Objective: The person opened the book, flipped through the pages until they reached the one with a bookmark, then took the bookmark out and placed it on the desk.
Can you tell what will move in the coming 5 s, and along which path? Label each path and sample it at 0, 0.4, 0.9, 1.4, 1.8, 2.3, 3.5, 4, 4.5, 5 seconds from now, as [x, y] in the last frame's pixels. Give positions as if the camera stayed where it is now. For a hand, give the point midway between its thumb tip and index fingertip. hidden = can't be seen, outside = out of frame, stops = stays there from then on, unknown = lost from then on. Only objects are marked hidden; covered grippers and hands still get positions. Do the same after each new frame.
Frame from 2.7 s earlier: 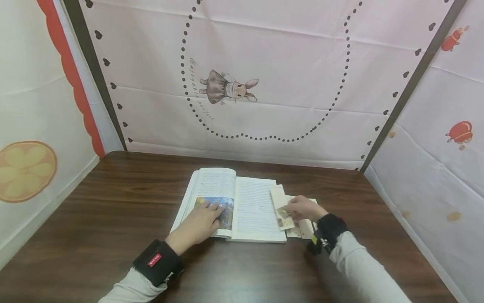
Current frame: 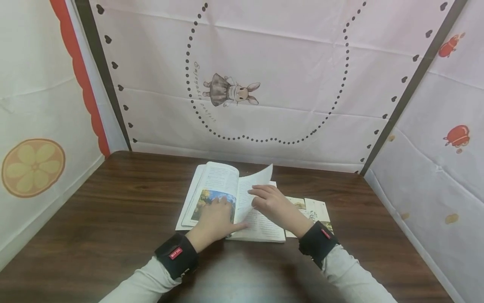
left hand: [230, 215] [223, 210] [196, 188] [216, 212] [217, 212] [230, 220] [200, 196] [219, 217] [222, 219] [231, 223]
right hand: [244, 207] [246, 199] [260, 225] [261, 226] [265, 225] [253, 205] [261, 225] [261, 228] [263, 221] [249, 211]

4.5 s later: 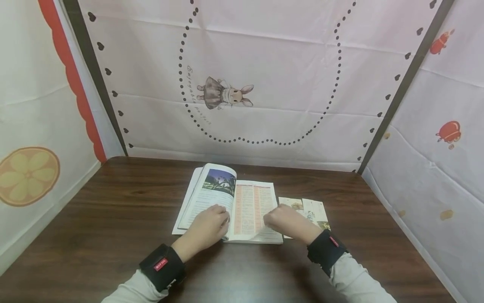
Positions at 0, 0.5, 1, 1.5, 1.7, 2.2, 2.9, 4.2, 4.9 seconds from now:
left hand: [219, 222] [228, 226] [219, 216] [199, 195] [202, 195] [212, 216] [223, 224] [204, 200] [215, 219]
right hand: [260, 222] [245, 213] [242, 205] [258, 229] [260, 233] [261, 232] [262, 218] [254, 211] [255, 230]

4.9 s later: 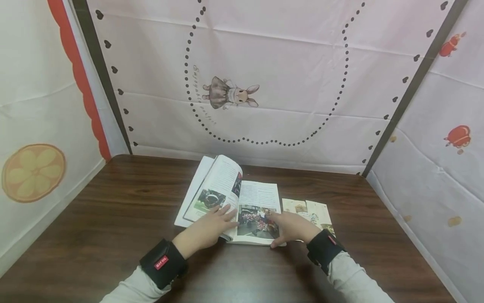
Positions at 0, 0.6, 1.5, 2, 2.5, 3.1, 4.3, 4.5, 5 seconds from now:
cream bookmark with branch drawing: hidden hidden hidden [241, 205] [241, 205] [241, 205] [239, 204] [246, 204] [290, 212]
left hand: [219, 219] [219, 221] [226, 230] [218, 215] [195, 201] [208, 207] [220, 213] stops
right hand: [258, 231] [260, 225] [247, 210] [251, 204] [256, 229] [255, 229] [233, 200] [243, 201] [283, 207]

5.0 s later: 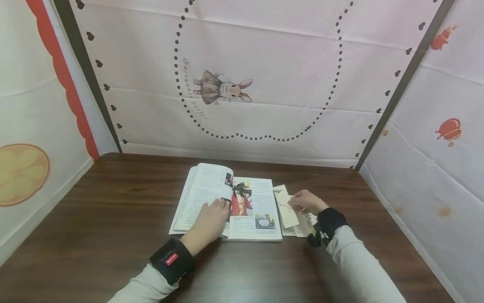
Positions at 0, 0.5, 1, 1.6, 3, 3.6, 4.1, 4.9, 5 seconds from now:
cream bookmark with branch drawing: [286, 209] [333, 219] stops
left hand: [217, 211] [218, 211] [218, 211] [216, 210] [217, 214] [224, 209] [199, 189] [215, 221] [217, 218]
right hand: [278, 203] [326, 217] [316, 212] [251, 226] [245, 214] [228, 200] [251, 219] [255, 225] [257, 225]

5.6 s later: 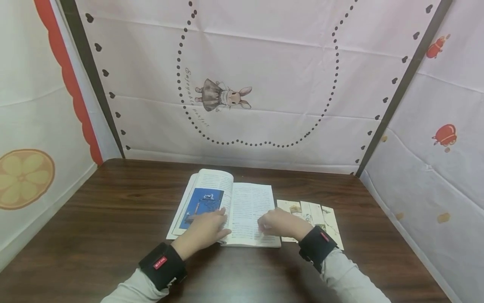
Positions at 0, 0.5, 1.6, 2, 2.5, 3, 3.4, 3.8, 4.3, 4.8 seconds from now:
left hand: [220, 224] [226, 229] [190, 204] [200, 200] [212, 215] [219, 219] [221, 222] [217, 217] [194, 197] unknown
right hand: [252, 230] [241, 214] [257, 229] [259, 231] [261, 230] [253, 215] [241, 203] [243, 197] [256, 218] [257, 233]

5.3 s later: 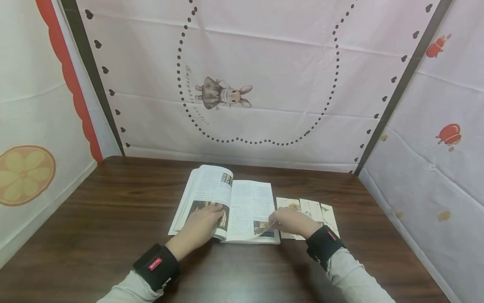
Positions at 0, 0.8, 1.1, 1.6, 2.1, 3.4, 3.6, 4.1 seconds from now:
left hand: [212, 216] [224, 221] [217, 221] [201, 206] [204, 199] [223, 220] [225, 220] [217, 211]
right hand: [261, 227] [244, 203] [243, 199] [254, 207] [253, 229] [249, 215] [243, 212] [242, 204]

